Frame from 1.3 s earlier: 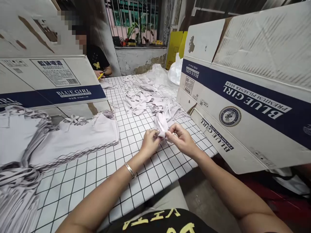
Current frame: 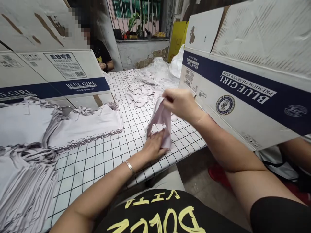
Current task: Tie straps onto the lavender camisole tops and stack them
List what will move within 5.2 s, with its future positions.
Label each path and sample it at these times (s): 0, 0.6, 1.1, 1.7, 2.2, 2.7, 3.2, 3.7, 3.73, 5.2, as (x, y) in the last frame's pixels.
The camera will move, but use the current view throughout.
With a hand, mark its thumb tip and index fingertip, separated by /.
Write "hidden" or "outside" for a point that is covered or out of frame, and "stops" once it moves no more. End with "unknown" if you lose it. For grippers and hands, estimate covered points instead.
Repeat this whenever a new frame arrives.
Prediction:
lavender camisole top: (160, 122) (154, 90) (158, 132) (158, 135) (154, 148) (153, 151) (148, 158) (147, 154) (147, 155) (148, 54)
left hand: (168, 150)/(168, 136) (116, 71)/(113, 72) (136, 147)/(132, 150) (136, 148)/(135, 151) (122, 164)/(129, 168) (133, 168)/(130, 160) (133, 144)/(145, 143) (143, 146)/(159, 143) (143, 145)/(159, 143) (81, 1)/(93, 35)
right hand: (167, 100)/(164, 103) (202, 66)/(204, 67) (185, 136)/(189, 139) (193, 161)/(186, 159) (187, 146)/(186, 147) (182, 154)/(183, 153) (168, 144)/(159, 144) (169, 142)/(164, 143) (167, 144)/(161, 145) (194, 48)/(197, 48)

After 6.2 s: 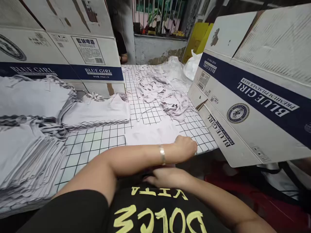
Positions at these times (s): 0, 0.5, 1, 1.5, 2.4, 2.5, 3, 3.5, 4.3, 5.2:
lavender camisole top: (152, 135) (154, 136) (156, 140) (148, 150) (143, 148) (145, 150) (146, 152) (146, 149) stops
left hand: (198, 149)/(196, 150) (132, 145)/(132, 139) (131, 156)/(134, 158) (142, 123)/(141, 124) (139, 131)/(135, 138) (140, 133)/(141, 146) (141, 125)/(146, 125) (141, 123)/(140, 128) (141, 140)/(141, 142) (140, 140)/(140, 141)

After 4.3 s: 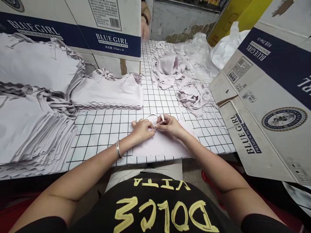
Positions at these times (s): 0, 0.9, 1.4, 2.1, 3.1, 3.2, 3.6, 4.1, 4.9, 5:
lavender camisole top: (160, 142) (160, 142) (160, 143) (160, 144) (163, 140) (164, 140) (166, 138) (165, 139) (161, 142) (160, 140)
left hand: (153, 131)/(153, 133) (153, 131)/(152, 132) (154, 131)/(153, 133) (154, 131)/(152, 133) (150, 167)/(157, 149) (150, 168)/(157, 148) (149, 168)/(156, 148) (148, 164)/(154, 145) (183, 106)/(182, 106) (181, 102)/(183, 102)
right hand: (156, 128)/(159, 123) (157, 129)/(161, 125) (156, 128)/(161, 124) (157, 130)/(159, 128) (146, 103)/(146, 104) (144, 102)/(145, 105) (145, 98)/(151, 103) (158, 100)/(166, 107) (177, 140)/(179, 141) (177, 140)/(179, 141)

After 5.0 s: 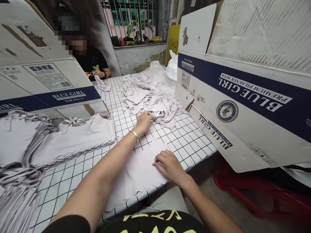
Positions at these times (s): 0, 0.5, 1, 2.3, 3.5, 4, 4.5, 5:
lavender camisole top: (139, 170) (136, 172) (137, 175) (145, 172) (146, 174) (145, 175) (146, 175) (139, 172)
left hand: (151, 122)/(153, 121) (139, 118)/(137, 117) (153, 141)/(161, 135) (153, 156)/(152, 159) (155, 158)/(153, 161) (153, 156)/(152, 163) (152, 157)/(153, 161) (156, 182)/(159, 172)
right hand: (155, 163)/(157, 164) (154, 161)/(156, 162) (158, 144)/(154, 144) (152, 151)/(157, 144) (153, 155)/(154, 151) (151, 156)/(154, 147) (153, 155)/(153, 150) (146, 145)/(151, 141)

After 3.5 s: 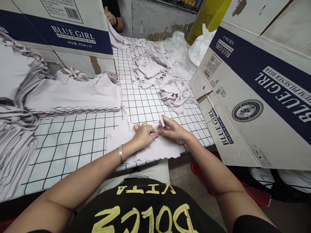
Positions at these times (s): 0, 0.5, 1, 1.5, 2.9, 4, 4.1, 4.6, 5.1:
lavender camisole top: (151, 146) (150, 147) (150, 147) (144, 143) (85, 91) (78, 93) stops
lavender camisole top: hidden hidden hidden hidden (173, 88) (179, 85) (184, 78) (178, 121) (172, 125)
left hand: (159, 135)/(156, 138) (157, 133)/(154, 138) (157, 134)/(155, 137) (156, 155)/(160, 148) (60, 89)/(56, 90) (155, 94)/(152, 87) (173, 93)/(168, 84) (149, 111)/(141, 113) (164, 134)/(163, 126)
right hand: (159, 132)/(161, 128) (158, 132)/(161, 125) (159, 132)/(161, 128) (154, 121)/(159, 118) (113, 94)/(116, 92) (187, 81)/(185, 79) (194, 72)/(191, 70) (191, 111)/(189, 114) (174, 127)/(177, 131)

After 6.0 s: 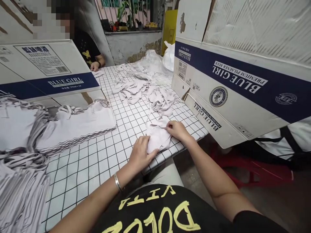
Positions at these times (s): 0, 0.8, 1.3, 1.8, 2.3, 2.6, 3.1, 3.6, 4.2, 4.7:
lavender camisole top: (158, 136) (154, 138) (159, 121) (147, 147) (149, 151) (139, 131) (134, 73) (144, 142) (144, 142) (137, 149)
left hand: (156, 149)/(152, 139) (136, 121)/(139, 125) (134, 119)/(132, 122) (131, 136)/(128, 136) (123, 153)/(125, 156) (104, 114)/(103, 118) (89, 80)/(91, 83) (131, 158)/(130, 156) (129, 159)/(129, 161) (100, 175)/(99, 178)
right hand: (165, 129)/(168, 129) (175, 115)/(177, 116) (179, 93)/(181, 94) (171, 127)/(173, 119) (176, 137)/(177, 136) (176, 127)/(173, 121) (184, 70)/(185, 77) (176, 141)/(173, 138) (174, 141)/(173, 136) (175, 144)/(171, 140)

